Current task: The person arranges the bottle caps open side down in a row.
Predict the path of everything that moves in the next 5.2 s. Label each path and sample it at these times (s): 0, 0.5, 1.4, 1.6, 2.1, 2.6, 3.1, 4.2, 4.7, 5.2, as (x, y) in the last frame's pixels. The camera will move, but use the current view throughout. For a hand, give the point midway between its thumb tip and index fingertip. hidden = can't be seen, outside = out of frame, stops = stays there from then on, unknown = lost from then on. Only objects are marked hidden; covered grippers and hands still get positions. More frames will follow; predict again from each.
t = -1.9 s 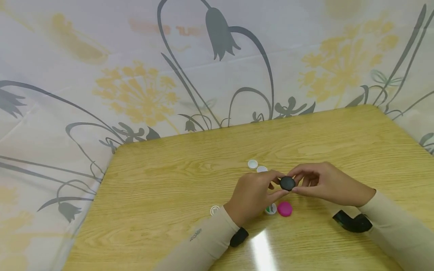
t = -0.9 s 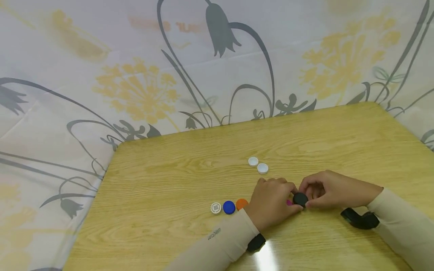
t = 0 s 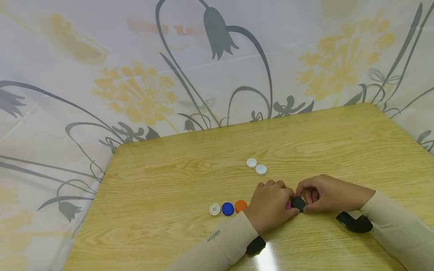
white bottle cap with blue label: (261, 169) (261, 169) (261, 169) (261, 169) (260, 170) (261, 171) (261, 170) (262, 170) (263, 162) (262, 155)
left hand: (297, 205) (297, 204) (275, 174) (269, 170) (263, 169) (262, 172) (263, 174) (262, 171) (263, 163) (263, 156)
right hand: (301, 204) (301, 204) (283, 173) (276, 170) (266, 166) (264, 171) (264, 171) (265, 170) (267, 161) (266, 154)

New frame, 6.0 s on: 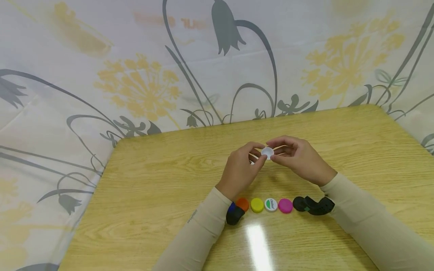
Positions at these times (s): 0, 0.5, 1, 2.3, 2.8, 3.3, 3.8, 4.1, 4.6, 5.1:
white bottle cap with blue label: (267, 153) (269, 153) (267, 155) (273, 155) (285, 163) (293, 171) (300, 177) (305, 186) (314, 194) (317, 202)
left hand: (267, 153) (268, 154) (266, 157) (274, 157) (286, 165) (293, 171) (299, 179) (304, 188) (314, 197) (316, 203)
right hand: (269, 151) (268, 156) (268, 154) (274, 156) (286, 163) (294, 171) (301, 178) (307, 186) (316, 194) (318, 201)

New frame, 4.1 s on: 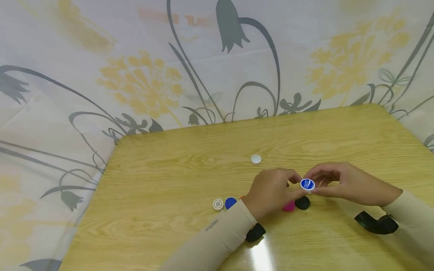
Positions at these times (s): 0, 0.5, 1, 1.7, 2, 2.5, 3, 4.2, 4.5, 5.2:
white bottle cap with blue label: (307, 184) (317, 193) (319, 201) stops
left hand: (306, 186) (316, 196) (319, 202) (315, 205) (315, 205) (311, 197) (275, 166) (257, 166) (257, 168) (257, 162)
right hand: (310, 185) (319, 192) (320, 200) (320, 202) (320, 203) (319, 198) (300, 177) (262, 161) (259, 165) (258, 164)

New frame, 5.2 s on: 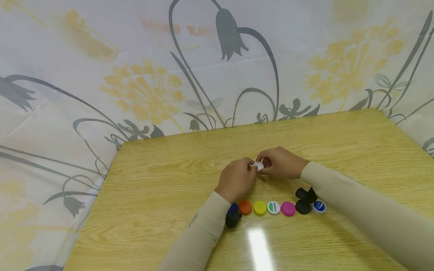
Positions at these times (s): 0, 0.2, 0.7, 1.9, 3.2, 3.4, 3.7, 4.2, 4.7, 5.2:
white bottle cap with teal lettering: (258, 166) (258, 164) (258, 160) (263, 160) (285, 176) (295, 180) (309, 189) (322, 193) (331, 199) (332, 203)
left hand: (257, 166) (258, 163) (256, 157) (263, 162) (285, 177) (294, 182) (308, 189) (321, 195) (330, 199) (330, 205)
right hand: (258, 169) (258, 167) (258, 163) (263, 160) (286, 178) (297, 182) (309, 190) (323, 194) (332, 199) (332, 202)

